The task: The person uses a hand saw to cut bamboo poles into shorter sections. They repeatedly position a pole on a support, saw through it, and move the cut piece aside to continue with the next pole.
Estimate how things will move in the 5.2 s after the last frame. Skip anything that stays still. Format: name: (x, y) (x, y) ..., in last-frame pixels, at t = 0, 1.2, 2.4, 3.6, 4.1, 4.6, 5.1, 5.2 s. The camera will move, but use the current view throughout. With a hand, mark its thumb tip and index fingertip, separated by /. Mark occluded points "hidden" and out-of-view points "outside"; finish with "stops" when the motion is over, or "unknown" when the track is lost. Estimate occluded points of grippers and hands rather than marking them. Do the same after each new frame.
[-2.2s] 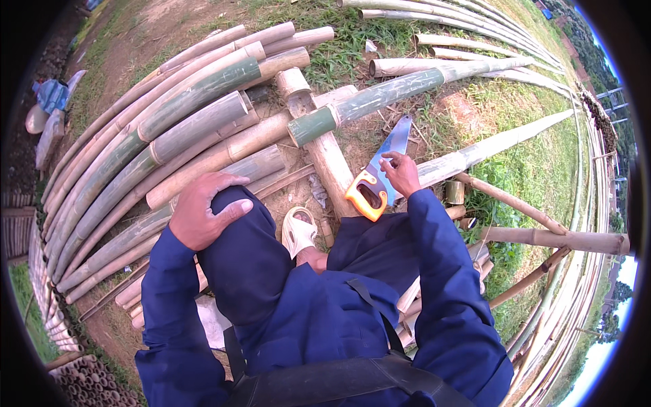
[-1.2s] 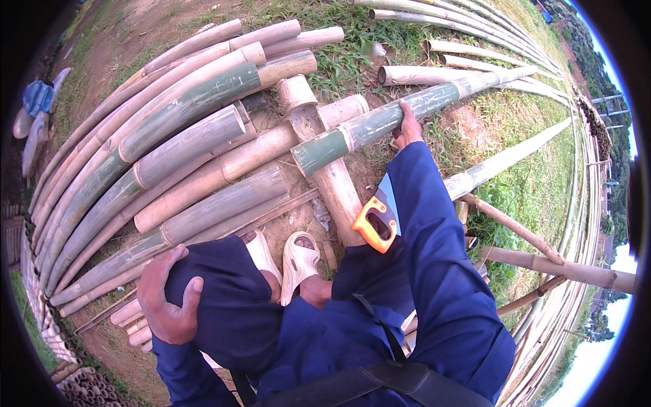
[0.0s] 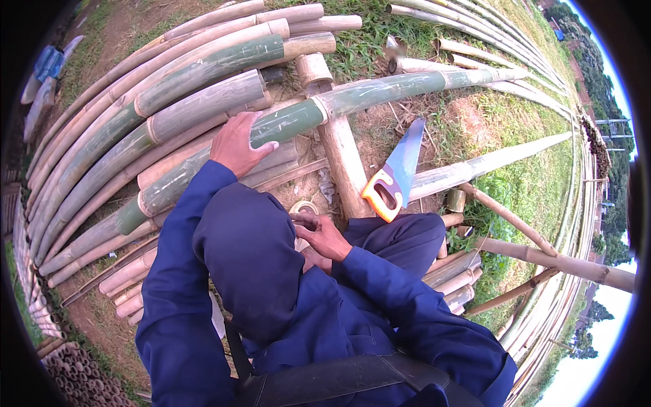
thick green bamboo pole: (315, 112) (362, 109) (321, 101) (291, 110) (260, 123) (170, 169) (249, 118) (256, 111)
left hand: (274, 145)/(258, 113) (267, 157)/(260, 129) (145, 219)/(130, 195) (136, 224)/(123, 192) (138, 231)/(126, 200) (135, 227)/(123, 197) (113, 193)/(106, 167) (142, 175)/(137, 151)
right hand: (292, 226)/(291, 216) (391, 239)/(401, 227) (374, 222)/(386, 201) (358, 105)/(371, 76) (306, 132)/(285, 91) (296, 126)/(276, 103) (216, 146)/(214, 126) (222, 148)/(220, 127)

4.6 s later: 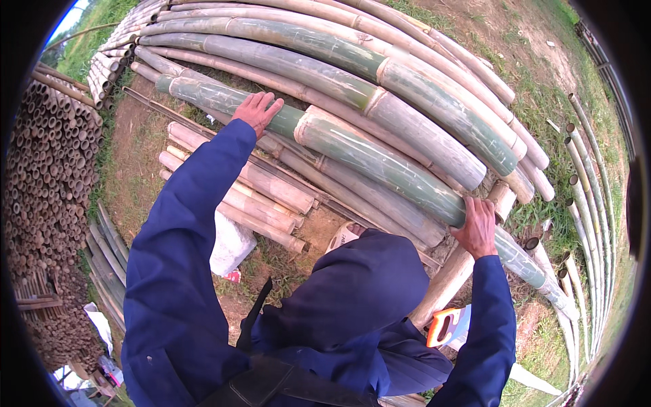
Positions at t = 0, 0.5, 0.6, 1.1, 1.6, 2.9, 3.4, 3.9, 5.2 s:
thick green bamboo pole: (376, 163) (452, 194) (470, 209) (476, 212) (396, 156) (391, 187) stops
thin tan bamboo strip: (275, 170) (275, 170) (275, 170) (275, 170) (275, 170) (293, 176) (286, 167) (315, 136) (382, 136)
left hand: (259, 128)/(279, 98) (278, 87)/(299, 64) (324, 112)/(344, 91) (373, 199)/(392, 179) (325, 189)/(330, 164) (299, 174)/(289, 168) (289, 163)/(287, 170) (328, 143)/(332, 145) (448, 216)/(471, 193)
right hand: (456, 224)/(465, 196) (403, 172)/(419, 158) (408, 182)/(425, 168) (505, 271)/(531, 252) (512, 267)/(521, 246) (410, 240)/(417, 229) (427, 254)/(428, 248) (457, 268)/(469, 252) (492, 239)/(501, 226)

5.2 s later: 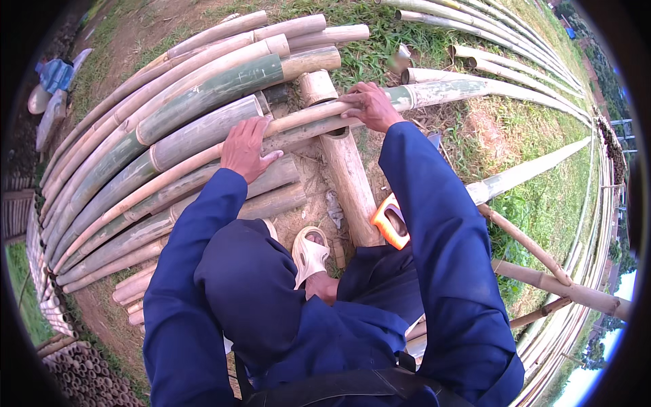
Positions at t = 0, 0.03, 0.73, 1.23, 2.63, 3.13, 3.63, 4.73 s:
thick green bamboo pole: (280, 139) (280, 139) (320, 124) (314, 130) (315, 125) (314, 126) (313, 125) (226, 155)
thin tan bamboo strip: (209, 156) (214, 152) (241, 138) (234, 146) (231, 142) (237, 139) (238, 137) (202, 187)
hand saw with orange handle: (395, 214) (395, 214) (395, 214) (415, 184) (433, 154) (428, 167) (419, 142) (404, 119)
left hand: (277, 152)/(268, 120) (284, 150)/(277, 115) (309, 135)/(300, 112) (305, 140)/(299, 116) (303, 139)/(296, 103) (303, 137)/(295, 105) (303, 139)/(296, 108) (293, 155)/(286, 135)
right hand: (344, 117)/(339, 100) (343, 116)/(338, 100) (353, 145)/(358, 117) (400, 213)/(410, 191) (421, 204)/(423, 196) (421, 218)/(421, 211) (413, 194)/(412, 189) (412, 158)/(411, 161)

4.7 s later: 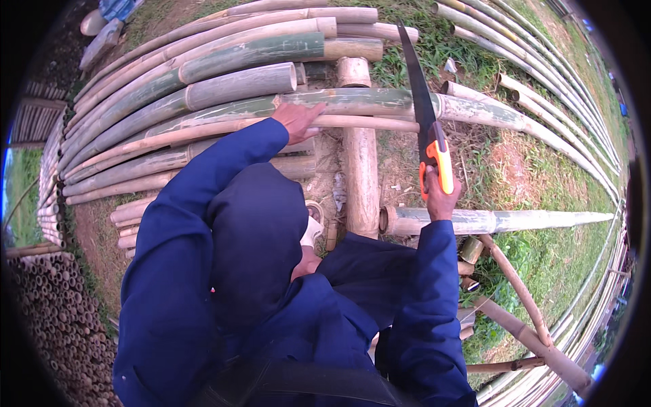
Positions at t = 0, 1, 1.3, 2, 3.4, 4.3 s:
thick green bamboo pole: (254, 108) (254, 108) (281, 105) (258, 117) (277, 125) (275, 124)
thin tan bamboo strip: (224, 127) (305, 178) stops
hand saw with orange handle: (427, 122) (435, 125) (429, 127) (415, 159) (396, 186) (399, 149)
left hand: (317, 131)/(317, 111) (304, 175)/(298, 160) (332, 125)/(336, 89) (301, 139)/(308, 107) (341, 107)/(320, 115) (330, 107)/(320, 111)
right hand: (429, 168)/(427, 171) (436, 172)/(436, 177) (429, 175)/(429, 173) (406, 212)/(408, 215) (382, 240)/(386, 235) (384, 201)/(387, 203)

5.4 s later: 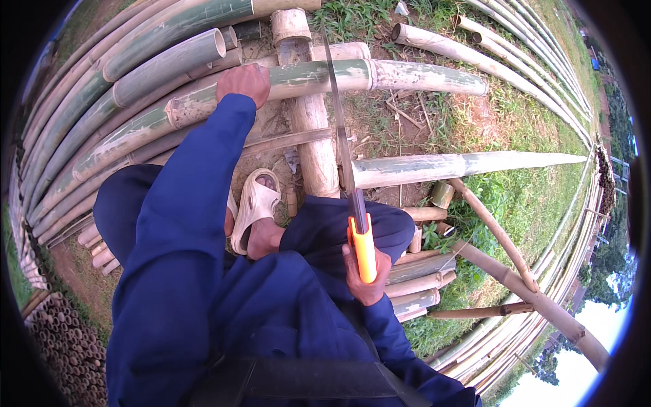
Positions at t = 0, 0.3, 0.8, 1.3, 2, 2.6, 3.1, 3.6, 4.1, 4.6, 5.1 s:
hand saw with orange handle: (351, 188) (342, 121) (339, 121) (339, 105) (357, 198) (349, 150) (348, 159) (349, 160) (354, 185) (352, 192) (345, 119)
right hand: (344, 240)/(349, 230) (334, 183)/(339, 190) (332, 178)/(338, 189) (329, 160)/(334, 170) (354, 255)/(357, 258) (345, 207)/(349, 212) (343, 218)/(345, 219) (344, 220)/(348, 226) (350, 237)/(353, 240) (348, 253)/(351, 254) (337, 179)/(341, 189)

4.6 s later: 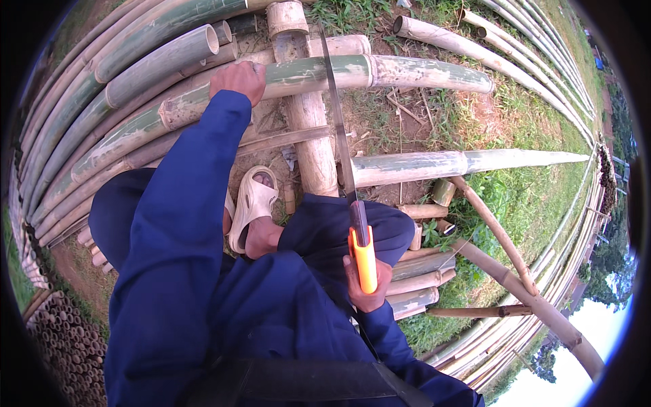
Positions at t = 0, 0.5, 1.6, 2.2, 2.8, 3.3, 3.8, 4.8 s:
hand saw with orange handle: (351, 191) (344, 117) (339, 95) (343, 151) (349, 169) (372, 167) (367, 165) (357, 140)
left hand: (258, 63)/(247, 75) (260, 59)/(246, 71) (257, 63)/(245, 75) (255, 61)/(243, 74) (261, 62)/(247, 75) (273, 57)/(257, 69) (273, 62)/(256, 72) (271, 66)/(256, 78)
right hand: (345, 255)/(349, 256) (335, 179)/(339, 189) (332, 156)/(336, 164) (334, 212)/(338, 211) (342, 227)/(347, 226) (367, 233)/(373, 221) (364, 232)/(369, 218) (357, 200)/(360, 205)

